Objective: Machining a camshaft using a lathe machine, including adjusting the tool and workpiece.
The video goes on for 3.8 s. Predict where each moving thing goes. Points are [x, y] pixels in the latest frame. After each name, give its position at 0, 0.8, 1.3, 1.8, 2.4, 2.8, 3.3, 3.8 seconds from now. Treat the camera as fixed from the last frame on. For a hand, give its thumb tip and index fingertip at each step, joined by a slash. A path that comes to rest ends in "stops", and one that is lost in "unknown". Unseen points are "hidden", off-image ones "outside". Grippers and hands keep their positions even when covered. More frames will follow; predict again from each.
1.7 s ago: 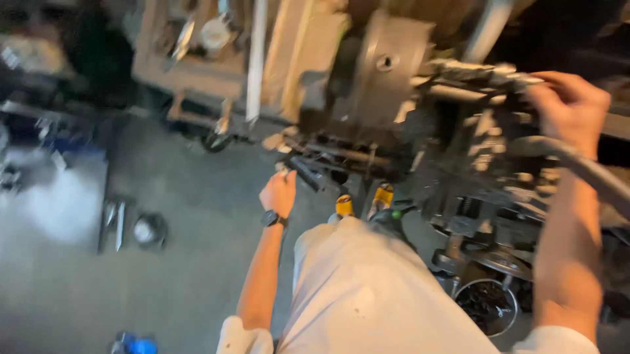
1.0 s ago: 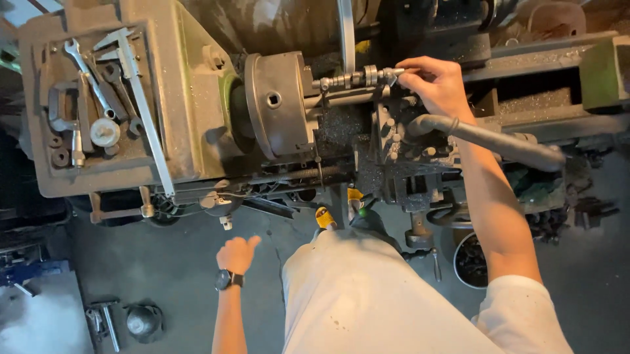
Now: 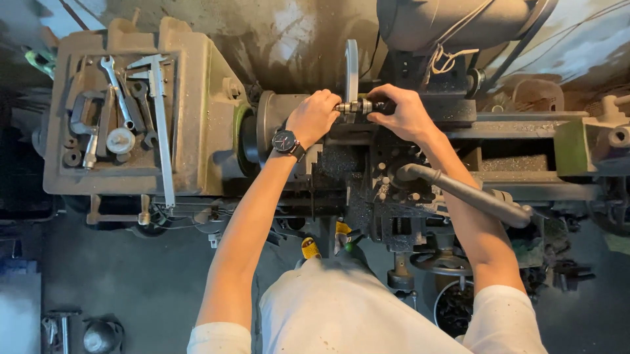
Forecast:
right hand: [368, 115]/[369, 93] [367, 113]/[368, 92] [361, 117]/[364, 95] [359, 109]/[362, 95] [550, 196]/[539, 180] [452, 292]/[463, 295] [425, 280]/[440, 286] [429, 271]/[442, 272]

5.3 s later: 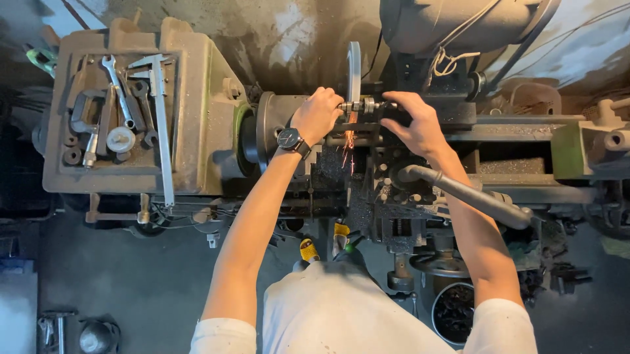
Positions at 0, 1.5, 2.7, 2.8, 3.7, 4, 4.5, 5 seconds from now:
right hand: [385, 120]/[385, 92] [361, 113]/[364, 93] [363, 118]/[365, 96] [363, 116]/[365, 97] [365, 116]/[366, 94] [363, 106]/[366, 95] [367, 119]/[366, 95] [364, 113]/[364, 96]

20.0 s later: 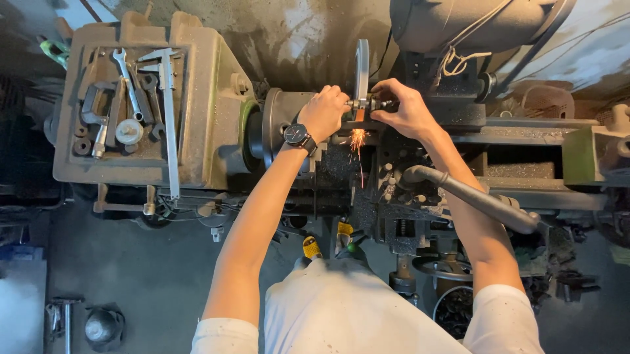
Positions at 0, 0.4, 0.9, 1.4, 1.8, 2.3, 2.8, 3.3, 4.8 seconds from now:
right hand: [370, 116]/[373, 89] [371, 116]/[372, 94] [369, 110]/[370, 95] [370, 107]/[371, 94] [368, 110]/[370, 91] [371, 100]/[371, 92] [371, 118]/[373, 90] [370, 112]/[372, 94] [372, 111]/[373, 95]

